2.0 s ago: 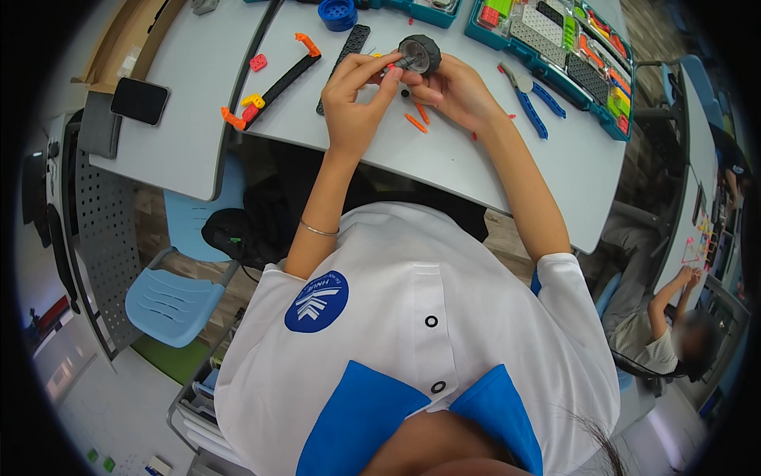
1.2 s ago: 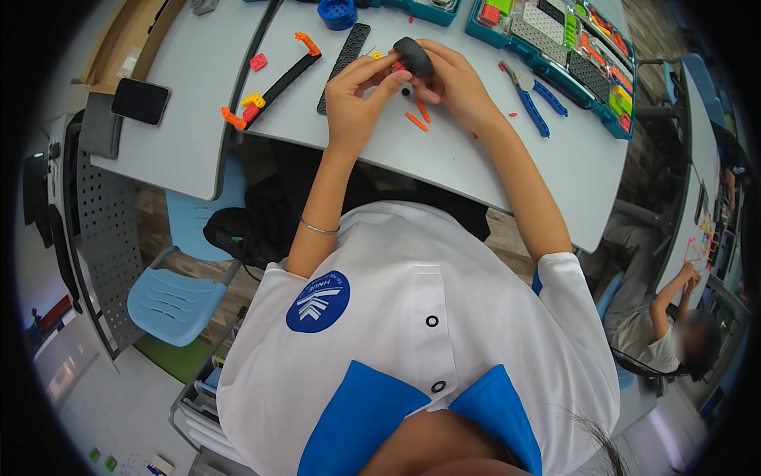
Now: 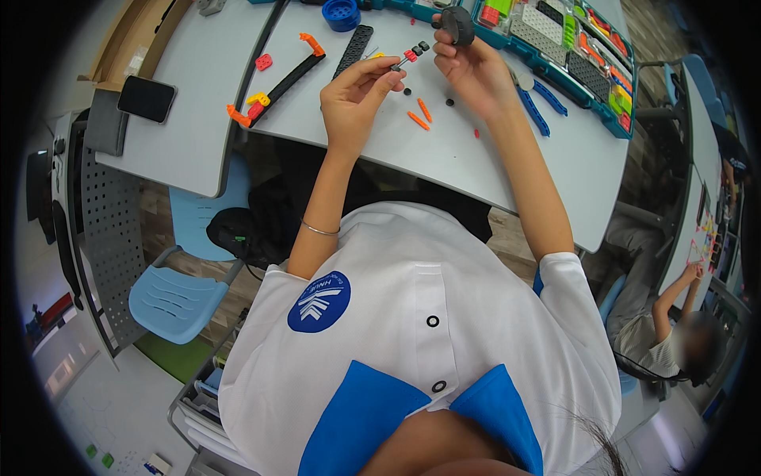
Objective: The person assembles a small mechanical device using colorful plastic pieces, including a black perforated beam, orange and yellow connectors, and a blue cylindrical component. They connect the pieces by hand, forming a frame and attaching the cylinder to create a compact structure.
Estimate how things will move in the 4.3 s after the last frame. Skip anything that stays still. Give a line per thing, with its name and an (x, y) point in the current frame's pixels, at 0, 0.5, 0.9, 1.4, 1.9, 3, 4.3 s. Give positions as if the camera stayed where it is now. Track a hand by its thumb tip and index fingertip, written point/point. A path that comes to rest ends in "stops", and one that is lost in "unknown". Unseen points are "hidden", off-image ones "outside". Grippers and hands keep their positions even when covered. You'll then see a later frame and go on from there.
gray wheel with black tire: (457, 26) (460, 28) (449, 38) (446, 42) (442, 46) (425, 53) (431, 59)
metal axle with red and black spacers: (410, 56) (409, 54) (413, 64) (410, 68) (403, 73) (331, 56) (369, 55)
left hand: (398, 77)/(395, 59) (396, 75)/(395, 56) (403, 78)/(403, 60) (404, 81)/(399, 55) (408, 77)/(409, 63) (332, 58)/(342, 55) (373, 54)/(377, 51)
right hand: (461, 31)/(433, 20) (466, 34)/(437, 21) (453, 40)/(420, 33) (451, 40)/(419, 38) (451, 42)/(420, 37) (397, 42)/(401, 35) (385, 35)/(381, 26)

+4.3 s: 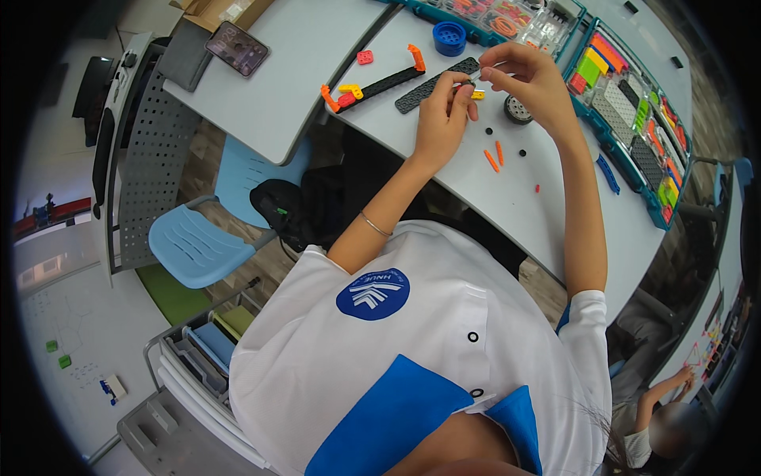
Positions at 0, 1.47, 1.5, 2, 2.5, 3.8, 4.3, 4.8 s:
gray wheel with black tire: (518, 108) (492, 76) (492, 76) (493, 76) (483, 77) (517, 89) (495, 99) (518, 104)
metal axle with red and black spacers: (465, 86) (474, 84) (475, 85) (476, 87) (469, 85) (486, 99) (474, 107) (493, 109)
left hand: (469, 86)/(472, 85) (469, 92)/(479, 89) (468, 92)/(479, 90) (472, 90)/(480, 98) (471, 90)/(479, 97) (489, 111)/(489, 97) (484, 114)/(487, 101) (491, 119)/(493, 103)
right hand: (486, 73)/(483, 64) (495, 84)/(486, 57) (495, 83)/(485, 60) (500, 74)/(484, 59) (487, 84)/(473, 66) (517, 106)/(510, 64) (493, 116)/(488, 75) (517, 121)/(513, 78)

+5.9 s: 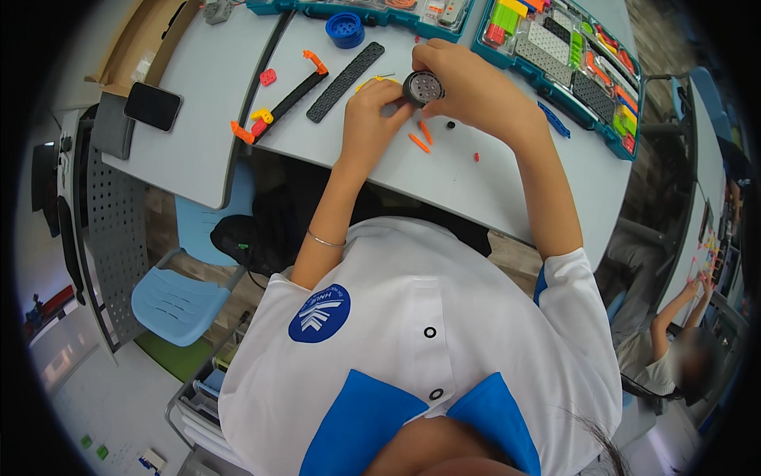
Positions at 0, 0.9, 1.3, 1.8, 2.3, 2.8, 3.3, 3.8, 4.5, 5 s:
gray wheel with black tire: (423, 88) (426, 94) (419, 93) (428, 84) (422, 78) (435, 78) (425, 58) (447, 53) (440, 68) (445, 81)
metal axle with red and black spacers: hidden hidden hidden hidden hidden hidden (419, 67) (449, 52) (447, 65) (452, 80)
left hand: (412, 106)/(406, 96) (411, 108)/(414, 91) (405, 105)/(410, 91) (417, 94)/(418, 84) (412, 87)/(409, 57) (402, 96)/(400, 76) outside outside outside/(455, 465) (350, 230)/(316, 240)
right hand: (429, 110)/(424, 71) (434, 116)/(427, 77) (430, 109)/(416, 72) (443, 99)/(422, 66) (431, 98)/(420, 63) (435, 99)/(440, 60) (433, 61)/(430, 48) (465, 45)/(436, 45) (459, 59)/(430, 58) (458, 79)/(432, 72)

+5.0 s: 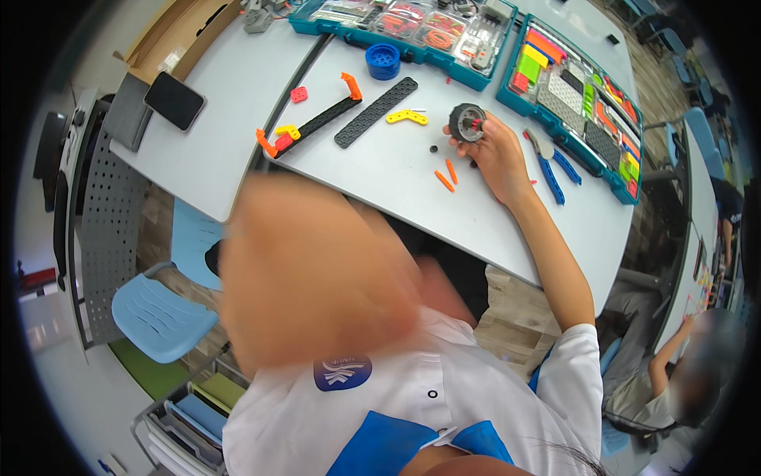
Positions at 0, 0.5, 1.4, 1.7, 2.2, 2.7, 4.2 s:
gray wheel with black tire: (467, 123) (458, 127) (492, 120) (496, 119) (482, 130) (467, 143) (474, 132)
metal axle with red and black spacers: (474, 123) (466, 128) (511, 122) (513, 121) (491, 143) (468, 158) (471, 149)
black beam assembly with orange, red and yellow connectors: (315, 123) (318, 118) (405, 121) (429, 127) (435, 126) (435, 130) (398, 104)
left hand: (419, 237)/(374, 249) (283, 148)/(267, 135) (365, 148)/(356, 126) (397, 154)/(388, 128) (399, 156)/(392, 130) (389, 155)/(383, 131) (366, 144)/(351, 122)
right hand: (481, 121)/(454, 114) (475, 126)/(445, 119) (525, 121)/(475, 96) (528, 121)/(482, 95) (492, 152)/(499, 80) (469, 173)/(481, 93) (467, 159)/(476, 111)

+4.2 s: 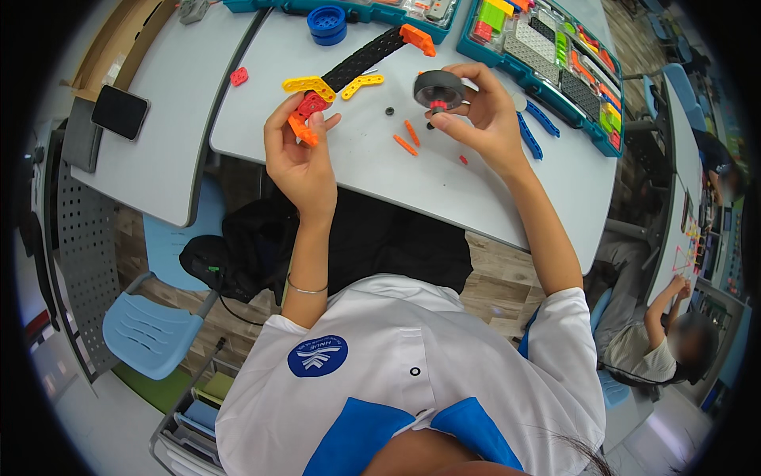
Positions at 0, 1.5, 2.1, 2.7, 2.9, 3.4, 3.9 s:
gray wheel with black tire: (439, 89) (442, 74) (488, 56) (462, 64) (443, 75) (439, 75) (429, 75)
metal axle with red and black spacers: (438, 107) hidden (461, 54) (430, 68) (420, 74) (418, 74) hidden
black beam assembly with orange, red and yellow connectors: (352, 67) (391, 84) (387, 81) (388, 83) stops
left hand: (319, 114)/(300, 94) (356, 124)/(344, 99) (353, 120)/(335, 94) (356, 122)/(337, 95) (360, 126)/(342, 98) (369, 131)/(357, 104) (365, 128)/(351, 104)
right hand: (433, 119)/(440, 66) (433, 102)/(456, 66) (470, 79)/(497, 56) (450, 92)/(475, 63) (436, 103)/(455, 73) (433, 98)/(452, 75) (425, 99)/(440, 75)

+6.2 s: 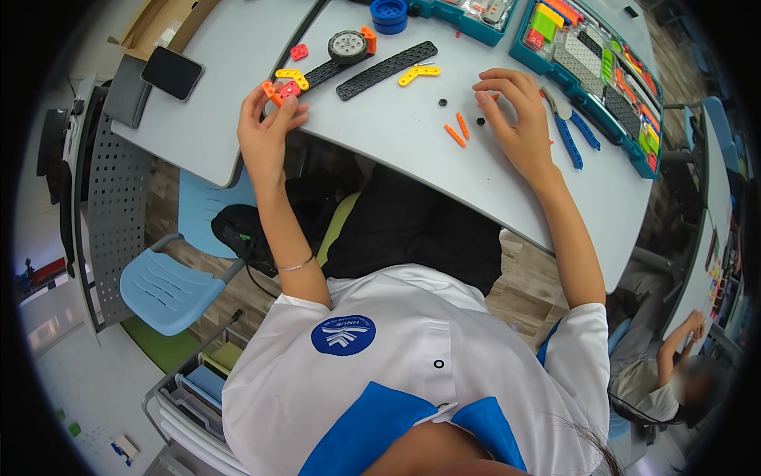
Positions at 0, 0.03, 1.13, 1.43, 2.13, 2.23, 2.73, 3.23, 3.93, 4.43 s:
black perforated beam: (385, 69) (385, 69) (384, 99) (310, 24) hidden hidden hidden hidden hidden hidden
red square connector: (298, 52) (298, 52) (298, 52) (298, 52) (300, 7) (345, 38) (448, 96) (453, 99) (454, 109) (452, 123)
short metal pin: (426, 63) (426, 63) (426, 63) (426, 63) (426, 63) (426, 63) (475, 69) (485, 80) (461, 95) (450, 105)
left hand: (290, 93)/(270, 81) (289, 93)/(266, 81) (358, 122)/(355, 99) (303, 59)/(296, 36) (299, 17)/(302, 3) (344, 54)/(353, 29) (442, 97)/(448, 75) (450, 105)/(451, 78) (453, 117)/(452, 86) (446, 129)/(448, 107)
right hand: (480, 97)/(481, 89) (480, 96)/(481, 88) (469, 101)/(468, 95) (443, 98)/(448, 86) (508, 90)/(509, 83) (507, 92)/(508, 87) (475, 80)/(480, 73) (485, 94)/(472, 82) (467, 109)/(463, 97) (461, 119)/(454, 112)

